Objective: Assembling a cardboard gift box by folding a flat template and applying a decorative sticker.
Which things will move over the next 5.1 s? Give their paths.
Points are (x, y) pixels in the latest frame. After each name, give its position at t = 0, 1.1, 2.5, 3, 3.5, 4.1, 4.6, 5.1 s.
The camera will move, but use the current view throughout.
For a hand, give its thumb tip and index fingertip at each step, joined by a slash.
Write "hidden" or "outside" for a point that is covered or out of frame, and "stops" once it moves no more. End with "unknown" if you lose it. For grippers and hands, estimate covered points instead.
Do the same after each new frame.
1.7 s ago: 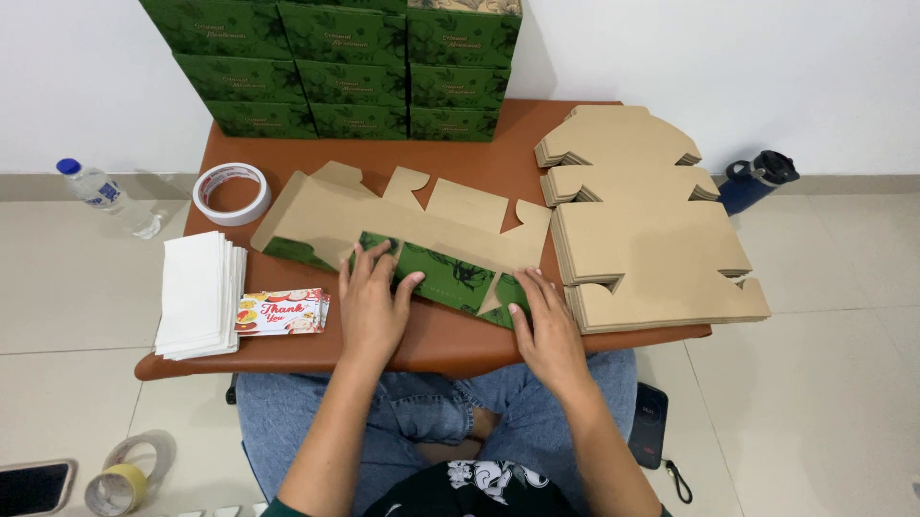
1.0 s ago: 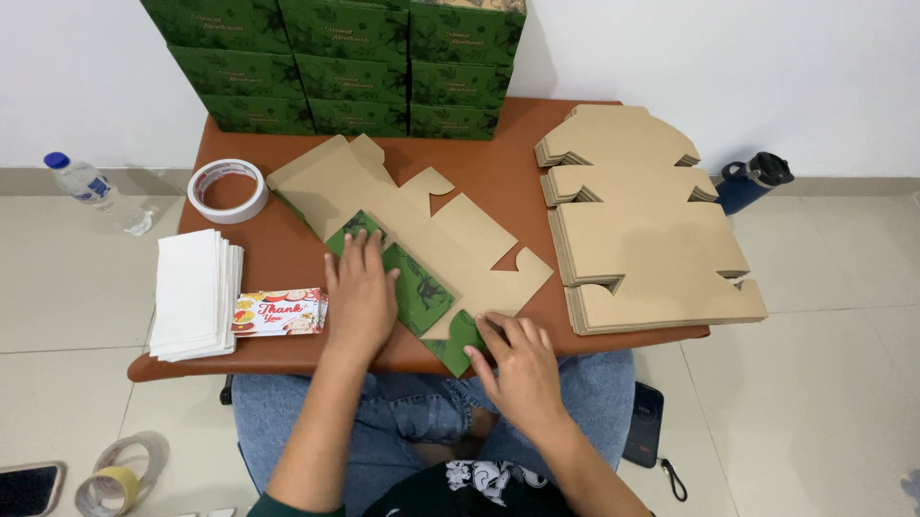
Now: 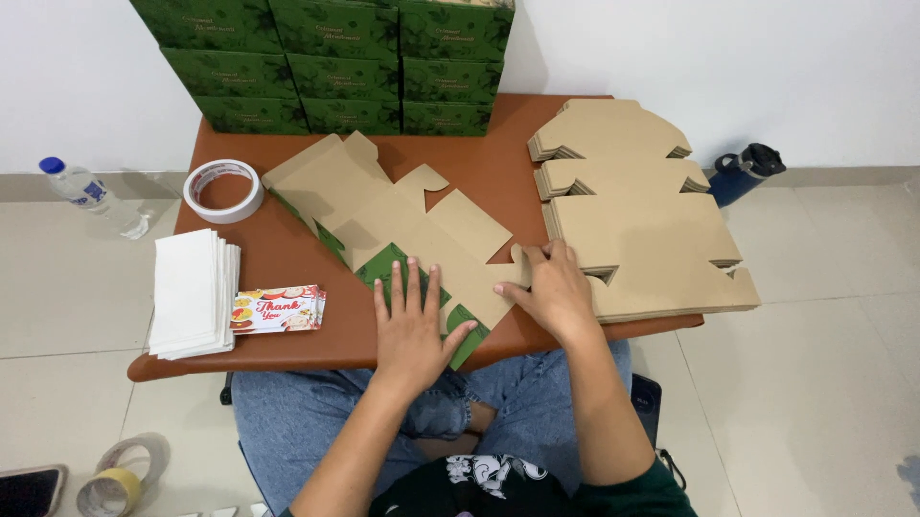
green and brown cardboard gift box: (402, 244) (404, 246) (402, 241) (398, 246) (394, 248) (391, 248) (388, 246) (383, 249)
left hand: (480, 322)/(436, 269) (480, 324)/(437, 268) (469, 318)/(471, 303) (466, 322)/(474, 303) (465, 321)/(473, 304) (465, 321)/(473, 305) (463, 321)/(472, 303) (459, 320)/(466, 295)
right hand: (502, 289)/(527, 251) (493, 296)/(497, 255) (479, 296)/(488, 250) (477, 292)/(462, 271) (430, 245)/(419, 230) (420, 236)/(413, 196) (394, 227)/(384, 202) (418, 226)/(409, 204)

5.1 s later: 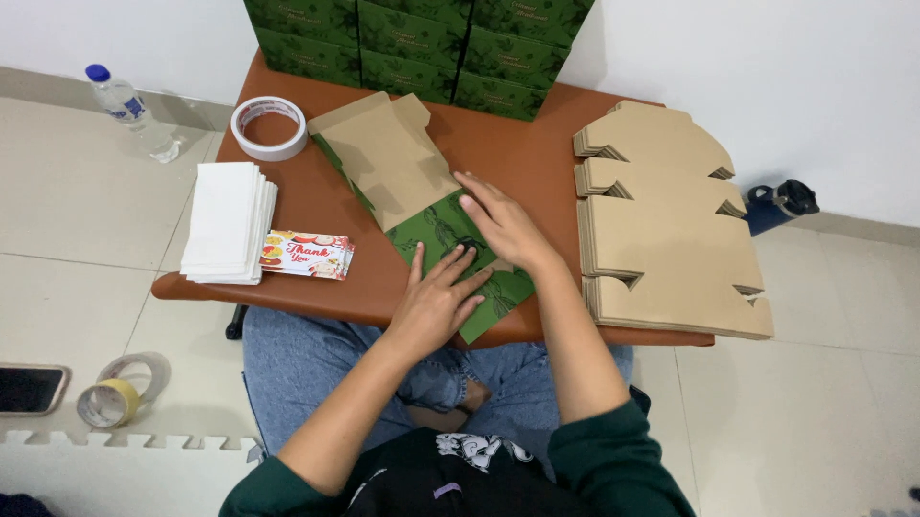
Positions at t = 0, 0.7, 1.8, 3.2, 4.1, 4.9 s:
green and brown cardboard gift box: (421, 215) (434, 211) (431, 201) (494, 234) (470, 212) (474, 202)
left hand: (482, 298)/(492, 276) (416, 234)/(423, 257) (435, 249)/(435, 252) (396, 260)/(419, 264) (441, 299)/(431, 305) (460, 276)/(458, 269)
right hand: (463, 199)/(454, 175) (471, 346)/(481, 335) (449, 290)/(448, 288) (504, 341)/(498, 340) (485, 266)/(475, 265) (498, 263)/(472, 268)

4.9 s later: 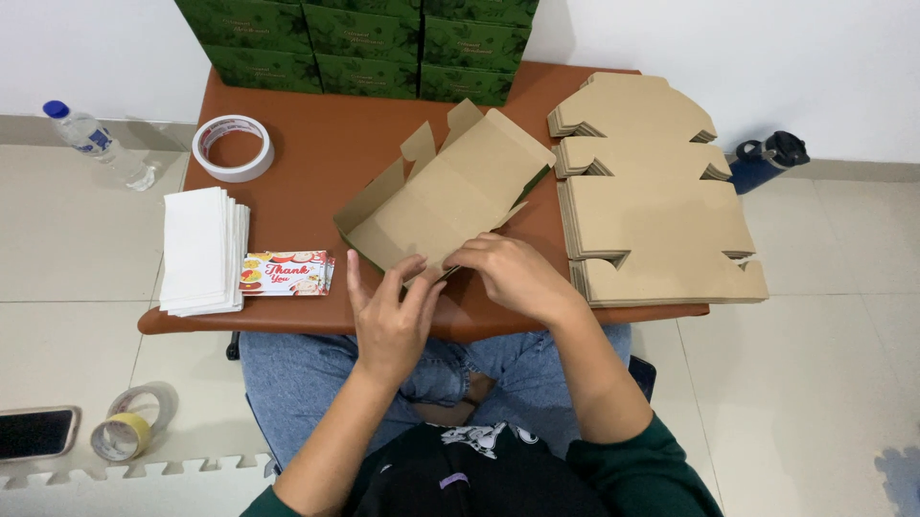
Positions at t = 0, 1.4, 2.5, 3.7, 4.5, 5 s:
left hand: (438, 279)/(435, 272) (436, 277)/(438, 272) (382, 288)/(391, 274) (420, 260)/(433, 244) (431, 246)/(425, 250) (437, 244)/(432, 257)
right hand: (475, 261)/(450, 269) (477, 244)/(468, 251) (486, 240)/(477, 247) (481, 279)/(485, 259) (469, 269)/(465, 266) (469, 263)/(466, 264)

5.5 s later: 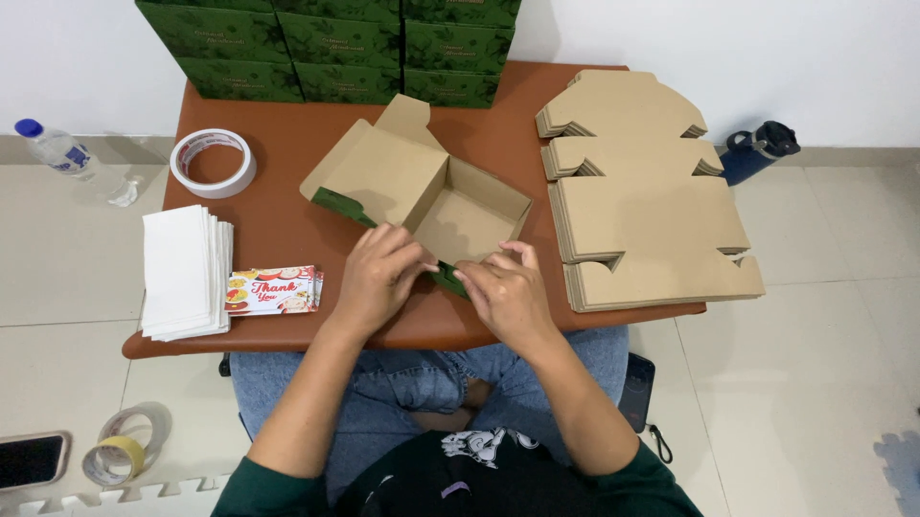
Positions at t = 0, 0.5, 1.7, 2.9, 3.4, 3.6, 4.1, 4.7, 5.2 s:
green and brown cardboard gift box: (423, 198) (426, 193) (451, 203) stops
Thank You sticker card: (272, 290) (272, 290) (272, 290) (250, 287) (382, 240) (435, 224) (458, 232) (450, 239) (449, 235)
left hand: (433, 260)/(420, 267) (427, 267)/(429, 258) (292, 316)/(270, 269) (252, 296)/(202, 246) (355, 242)/(355, 227) (400, 227)/(396, 193) (427, 225)/(438, 217) (418, 222)/(424, 222) (446, 208)/(436, 200)
right hand: (460, 272)/(459, 272) (493, 261)/(482, 245) (381, 328)/(366, 314) (297, 304)/(276, 273) (427, 236)/(418, 200) (470, 224)/(474, 196) (481, 231)/(477, 230) (475, 228)/(474, 235) (473, 224)/(475, 225)

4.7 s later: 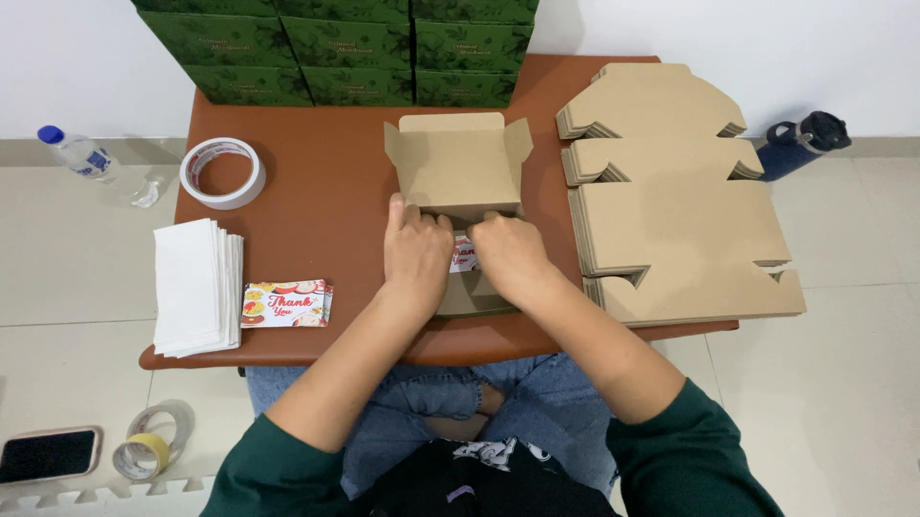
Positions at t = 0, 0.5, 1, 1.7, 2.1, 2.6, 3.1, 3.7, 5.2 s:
green and brown cardboard gift box: (460, 213) (460, 213) (460, 213) (463, 210) (468, 220) (472, 259) (478, 261) (473, 259) (469, 253)
left hand: (428, 232)/(435, 232) (457, 223)/(446, 214) (351, 115)/(386, 126) (378, 134)/(385, 101) (408, 229)/(380, 137) (421, 285)/(403, 201) (437, 309)/(419, 237) (437, 310)/(428, 253) (437, 312)/(394, 253)
right hand: (488, 239)/(487, 247) (485, 238)/(488, 239) (564, 98)/(521, 107) (548, 123)/(532, 108) (543, 202)/(556, 139) (522, 265)/(551, 186) (523, 297)/(531, 238) (506, 299)/(510, 259) (512, 296)/(532, 238)

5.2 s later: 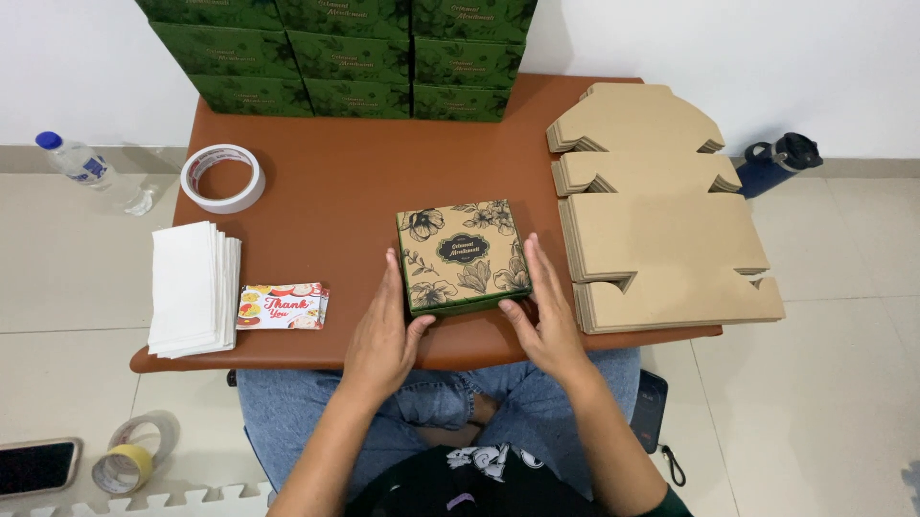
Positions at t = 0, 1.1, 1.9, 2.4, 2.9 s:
green and brown cardboard gift box: (463, 258) (522, 62) outside outside outside
left hand: (432, 314)/(391, 255) (468, 125)/(436, 46) outside outside outside
right hand: (505, 299)/(525, 242) (567, 133)/(609, 42) outside outside outside

